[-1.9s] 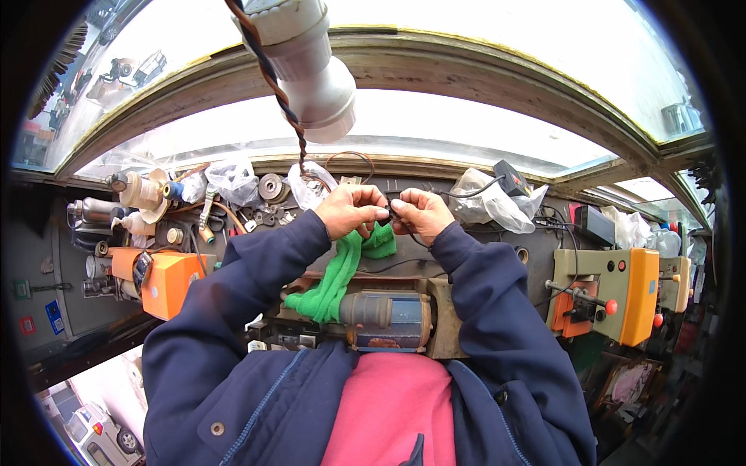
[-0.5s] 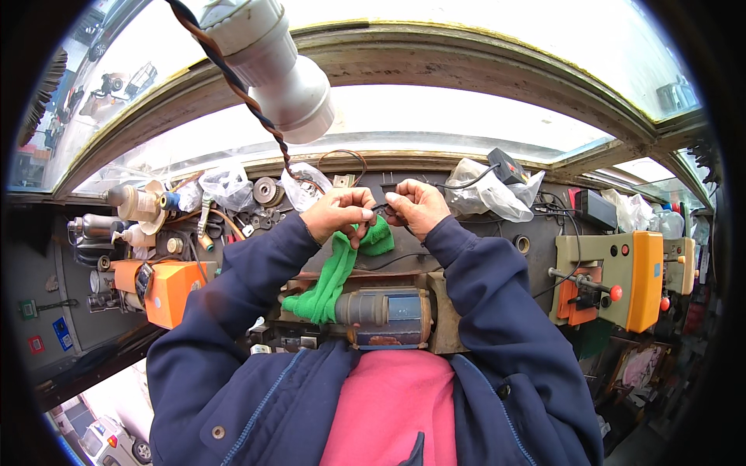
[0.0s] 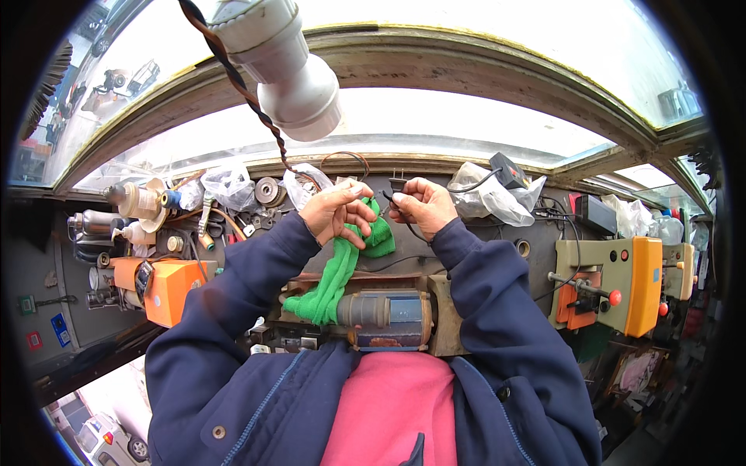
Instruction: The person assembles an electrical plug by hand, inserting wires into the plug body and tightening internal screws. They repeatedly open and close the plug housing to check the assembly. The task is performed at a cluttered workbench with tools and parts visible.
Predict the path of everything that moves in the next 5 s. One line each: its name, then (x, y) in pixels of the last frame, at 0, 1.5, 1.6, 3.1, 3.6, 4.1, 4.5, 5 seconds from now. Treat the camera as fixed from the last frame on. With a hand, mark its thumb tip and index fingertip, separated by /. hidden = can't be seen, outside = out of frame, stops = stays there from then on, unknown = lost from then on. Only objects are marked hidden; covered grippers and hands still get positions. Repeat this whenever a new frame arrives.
black two-pin plug with power cord: (396, 189) (411, 182) (410, 182) (372, 196) (386, 185) (392, 179) stops
left hand: (356, 187)/(370, 196) (360, 192)/(362, 199) (361, 192)/(363, 199) (355, 213)/(357, 220) (359, 221)/(361, 225) (357, 215)/(359, 223) (364, 220)/(365, 227) (354, 208)/(358, 215)
right hand: (395, 194)/(398, 193) (402, 194)/(404, 187) (401, 195)/(403, 186) (387, 206)/(383, 193) (394, 196)/(396, 179) (400, 189)/(412, 181) (402, 190)/(416, 186) (398, 190)/(404, 188)

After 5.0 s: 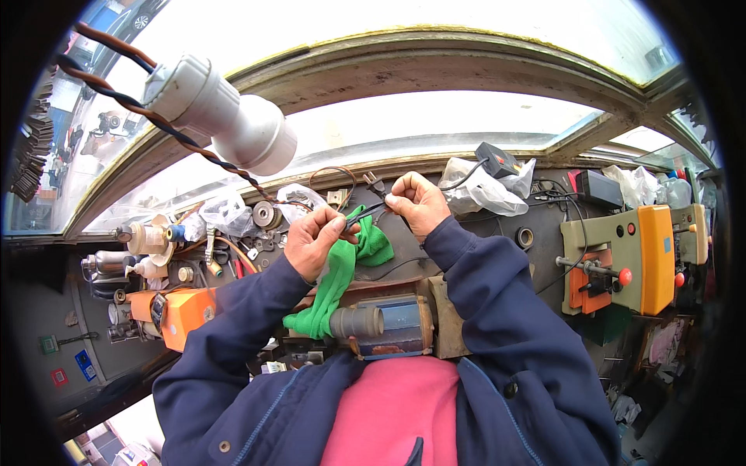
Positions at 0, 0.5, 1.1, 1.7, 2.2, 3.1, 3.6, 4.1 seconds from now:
black two-pin plug with power cord: (378, 188) (367, 194) (365, 210) (365, 211) (364, 214) (361, 225) stops
left hand: (341, 222)/(348, 228) (342, 223)/(355, 225) (343, 231)/(350, 234) (348, 244)/(352, 248) (340, 234)/(354, 242) (355, 238)/(355, 243) (347, 231)/(351, 243) (356, 243)/(355, 247)
right hand: (386, 197)/(392, 194) (387, 202)/(385, 191) (378, 228)/(364, 238) (373, 232)/(366, 237) (368, 237)/(365, 242) (362, 246)/(360, 251) stops

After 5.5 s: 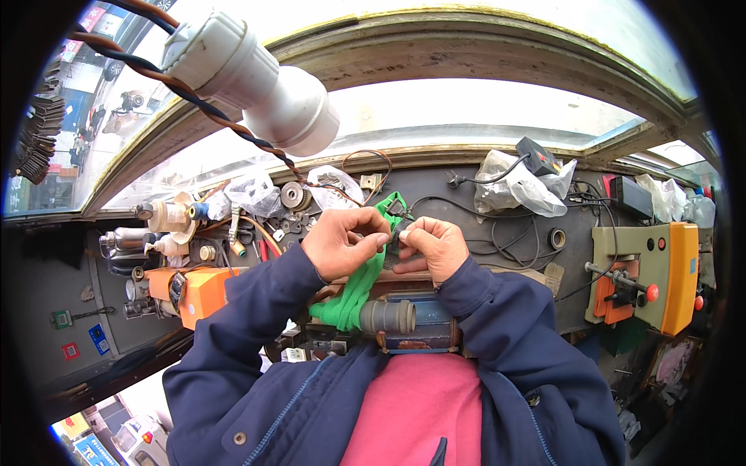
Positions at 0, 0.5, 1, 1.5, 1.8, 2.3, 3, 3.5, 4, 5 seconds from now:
black two-pin plug with power cord: (393, 219) (393, 219) (392, 219) (395, 215) (394, 215) (394, 216) (395, 240) (397, 232) (394, 227) (393, 225)
left hand: (383, 240)/(386, 236) (386, 235)/(388, 234) (384, 244)/(383, 249) (383, 244)/(385, 247) (386, 247)/(386, 249) (387, 235)/(390, 242) (392, 241)/(394, 248) stops
right hand: (403, 233)/(403, 239) (401, 233)/(400, 240) (401, 234)/(399, 242) (407, 234)/(399, 241) (400, 240)/(397, 244) stops

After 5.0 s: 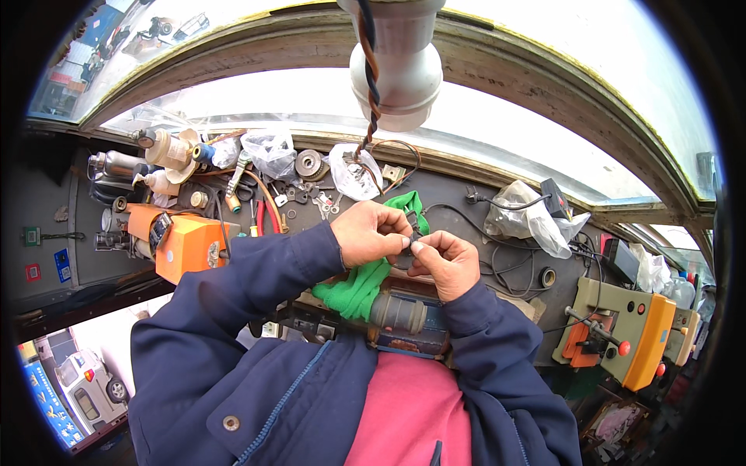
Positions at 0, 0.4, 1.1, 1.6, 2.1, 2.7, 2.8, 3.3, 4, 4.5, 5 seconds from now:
left hand: (407, 244)/(407, 247) (404, 246)/(404, 249) (404, 246)/(405, 248) (400, 246)/(402, 248) (401, 243)/(402, 247) (399, 244)/(403, 246) (400, 248)/(403, 248) (403, 239)/(424, 222) (413, 246)/(421, 237) (414, 245)/(418, 232) (413, 245)/(427, 217)
right hand: (416, 243)/(414, 246) (415, 246)/(413, 249) (417, 244)/(415, 248) (417, 244)/(413, 249) (414, 249)/(411, 251) (417, 246)/(416, 250) (416, 246)/(415, 251) (420, 251)/(418, 257) (469, 216)/(437, 223) (429, 242)/(432, 237) (429, 244)/(428, 234)

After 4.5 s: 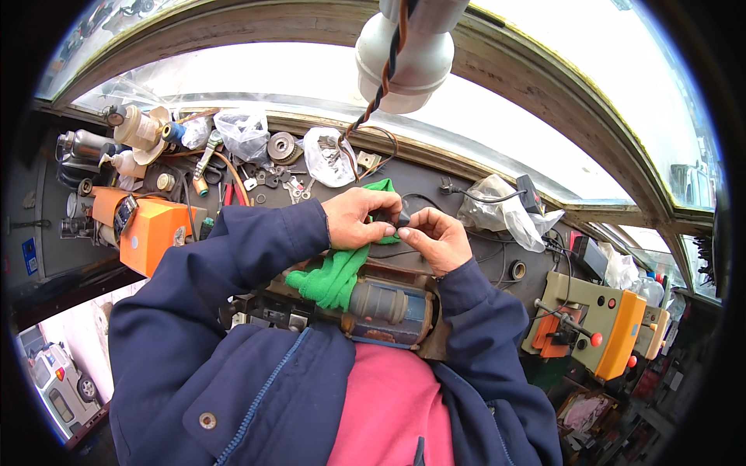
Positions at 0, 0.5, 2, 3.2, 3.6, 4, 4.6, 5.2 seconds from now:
black two-pin plug with power cord: (392, 218) (390, 216) (391, 218) (397, 213) (412, 206) stops
left hand: (389, 234)/(394, 221) (388, 233)/(403, 205) (393, 235)/(400, 221) (399, 226)/(397, 212) (408, 222)/(404, 224) (409, 223)/(406, 224) (404, 217)/(402, 214) (408, 215)/(407, 213)
right hand: (404, 231)/(407, 225) (404, 233)/(403, 223) (412, 221)/(419, 223) (413, 227)/(418, 226) (422, 219)/(424, 220) stops

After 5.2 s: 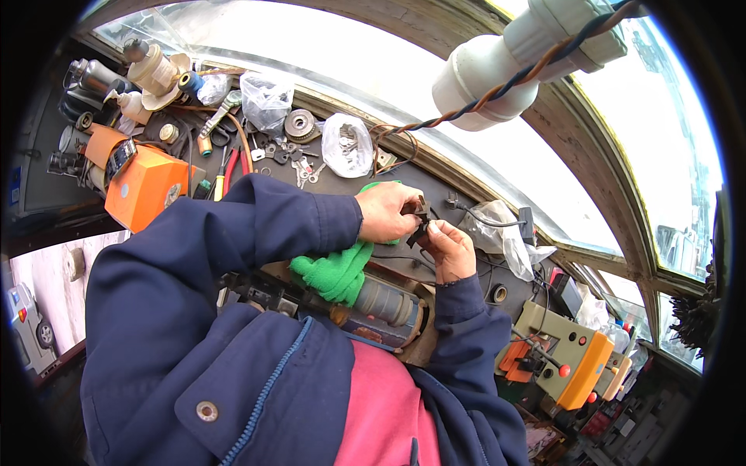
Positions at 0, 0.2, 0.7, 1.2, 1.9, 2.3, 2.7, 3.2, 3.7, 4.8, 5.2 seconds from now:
black two-pin plug with power cord: (421, 214) (417, 214) (419, 214) (432, 208) (422, 204) (419, 204) (427, 205) (430, 207) (446, 204) (430, 208) (433, 207)
right hand: (431, 228)/(424, 229) (429, 227)/(423, 229) (431, 227)/(422, 223) (438, 222)/(432, 221) (427, 222)/(420, 222) (424, 222)/(418, 221) (434, 220)/(425, 221) (439, 222)/(428, 217) (446, 221)/(435, 214) (440, 222)/(430, 212) (438, 223)/(430, 214)

